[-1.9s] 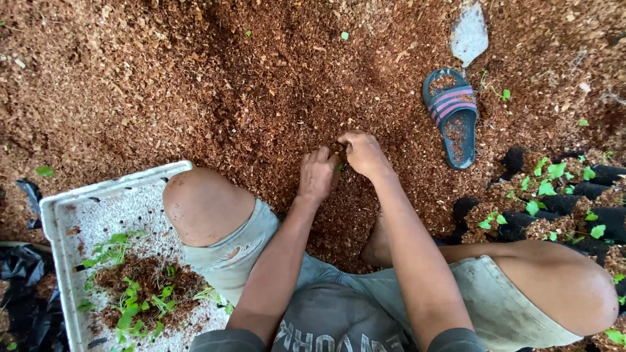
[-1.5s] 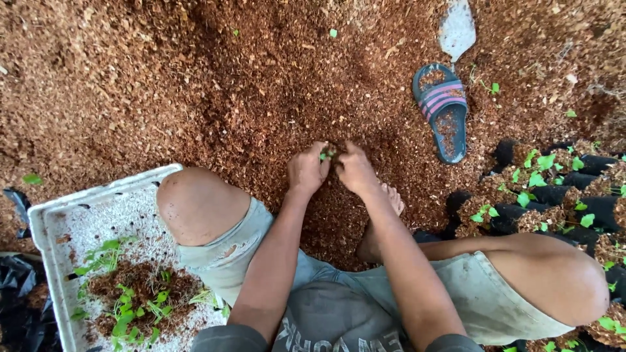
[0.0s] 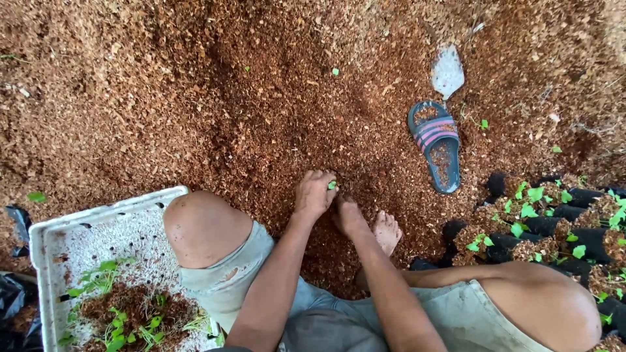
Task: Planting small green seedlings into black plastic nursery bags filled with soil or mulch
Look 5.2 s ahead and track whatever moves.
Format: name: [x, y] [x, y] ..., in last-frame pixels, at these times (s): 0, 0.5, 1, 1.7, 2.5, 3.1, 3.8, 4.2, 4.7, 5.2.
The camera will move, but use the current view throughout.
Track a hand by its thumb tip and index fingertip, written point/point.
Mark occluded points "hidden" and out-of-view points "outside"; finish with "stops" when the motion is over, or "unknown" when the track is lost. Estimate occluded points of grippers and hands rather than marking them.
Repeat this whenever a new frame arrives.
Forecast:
left hand: [333, 191]/[333, 186] [326, 182]/[326, 180] [325, 191]/[325, 174] [328, 194]/[330, 181] [335, 192]/[339, 191] [322, 184]/[327, 172] [329, 191]/[330, 181] [323, 189]/[324, 179] [325, 192]/[325, 180] [333, 191]/[337, 178]
right hand: [333, 218]/[336, 204] [341, 189]/[339, 185] [336, 196]/[339, 188] [342, 206]/[343, 202] [338, 179]/[328, 175] [352, 188]/[350, 182] [343, 190]/[340, 181] [346, 191]/[345, 186] [343, 200]/[342, 188] [353, 183]/[358, 175]

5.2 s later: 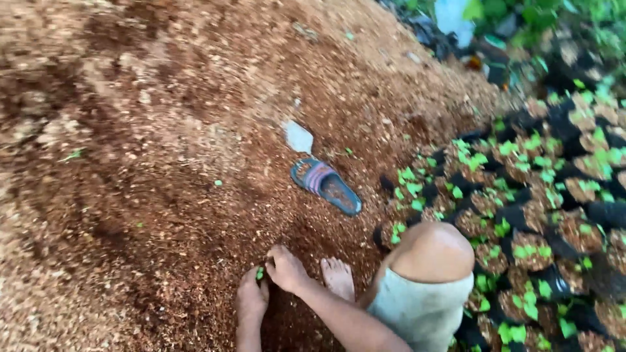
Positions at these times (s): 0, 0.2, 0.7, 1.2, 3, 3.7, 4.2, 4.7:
filled black nursery bag with seedling: [263, 274] [269, 274] [259, 248] [417, 189] hidden hidden hidden hidden
left hand: [261, 283]/[259, 269] [264, 283]/[259, 267] [239, 272]/[232, 265] [260, 277]/[260, 267] [213, 296]/[204, 285] outside outside outside
right hand: [272, 266]/[272, 256] [279, 271]/[282, 268] [275, 239]/[282, 242] [449, 188]/[441, 188] [382, 186]/[378, 169] unknown

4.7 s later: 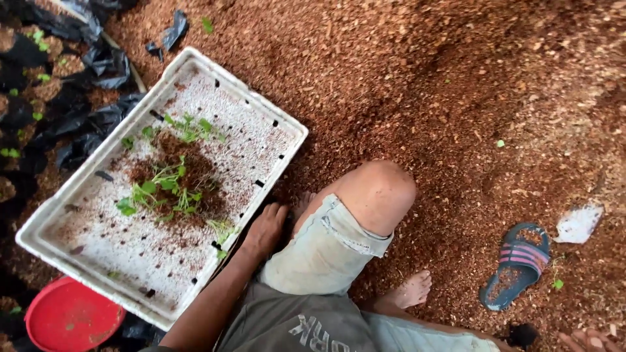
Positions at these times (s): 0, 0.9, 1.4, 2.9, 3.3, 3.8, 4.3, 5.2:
black plastic nursery bag: hidden [331, 110] [316, 112] [492, 159] [476, 160] [480, 176] [477, 165] [457, 172]
crumpled black plastic bag: hidden hidden [300, 122] [318, 106] stops
left hand: [283, 223]/[286, 211] [339, 134]/[336, 130] [312, 162]/[318, 154] [491, 143]/[475, 132] [476, 145]/[466, 128] [467, 180]/[461, 172] [465, 171]/[468, 156] [447, 157]/[443, 153]

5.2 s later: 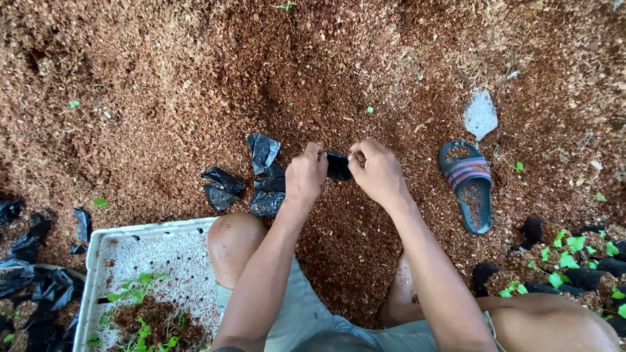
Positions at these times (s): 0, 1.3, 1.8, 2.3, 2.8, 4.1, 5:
black plastic nursery bag: [336, 166] [329, 165] [339, 133] [370, 182] [367, 213] [361, 214] [361, 215]
left hand: [324, 159]/[321, 158] [311, 153]/[316, 152] [322, 135]/[324, 125] [356, 180]/[364, 172] [362, 217]/[361, 199] [350, 224]/[357, 205] [349, 223]/[354, 212]
right hand: [352, 160]/[352, 154] [353, 186]/[358, 179] [334, 153]/[328, 133] [378, 194]/[381, 191] [395, 181]/[397, 177] [374, 211]/[379, 211] [400, 187]/[400, 181]

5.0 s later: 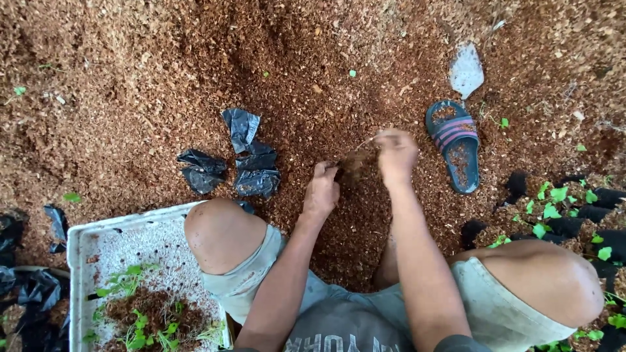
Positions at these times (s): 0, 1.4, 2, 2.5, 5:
left hand: [334, 182]/[338, 171] [338, 181]/[337, 171] [337, 185]/[341, 173] [345, 179]/[336, 169] [331, 166]/[335, 164]
right hand: [383, 140]/[383, 134] [365, 202]/[365, 192] [358, 185]/[350, 178] [356, 198]/[352, 194] [353, 192]/[348, 193]

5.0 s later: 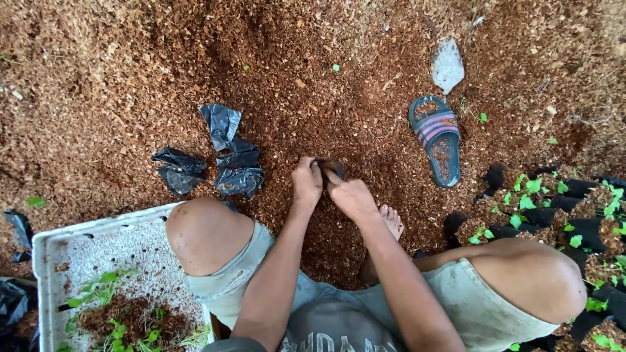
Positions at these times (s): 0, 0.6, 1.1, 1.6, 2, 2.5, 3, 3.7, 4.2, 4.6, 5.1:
clump of green seedlings with soil: [127, 319] [127, 319] [127, 319] [127, 319] [127, 319] [127, 319] [130, 326] [131, 318] [62, 210] [129, 164] [101, 175]
left hand: [318, 165]/[322, 163] [325, 166]/[329, 165] [317, 166]/[322, 163] [257, 112]/[257, 104] [232, 143]/[233, 141] [252, 129]/[245, 120] [132, 304]/[101, 322] [91, 292]/[91, 301] [20, 154]/[35, 174] [128, 85]/[134, 85] [86, 112]/[77, 79]
right hand: [340, 192]/[336, 192] [340, 196]/[335, 175] [332, 194]/[333, 181] [332, 179]/[331, 174] [344, 168]/[341, 163] [357, 175]/[362, 174] [352, 186]/[352, 183] [356, 182]/[357, 171] [340, 168]/[340, 158] [254, 152]/[256, 120] [250, 94]/[251, 96]

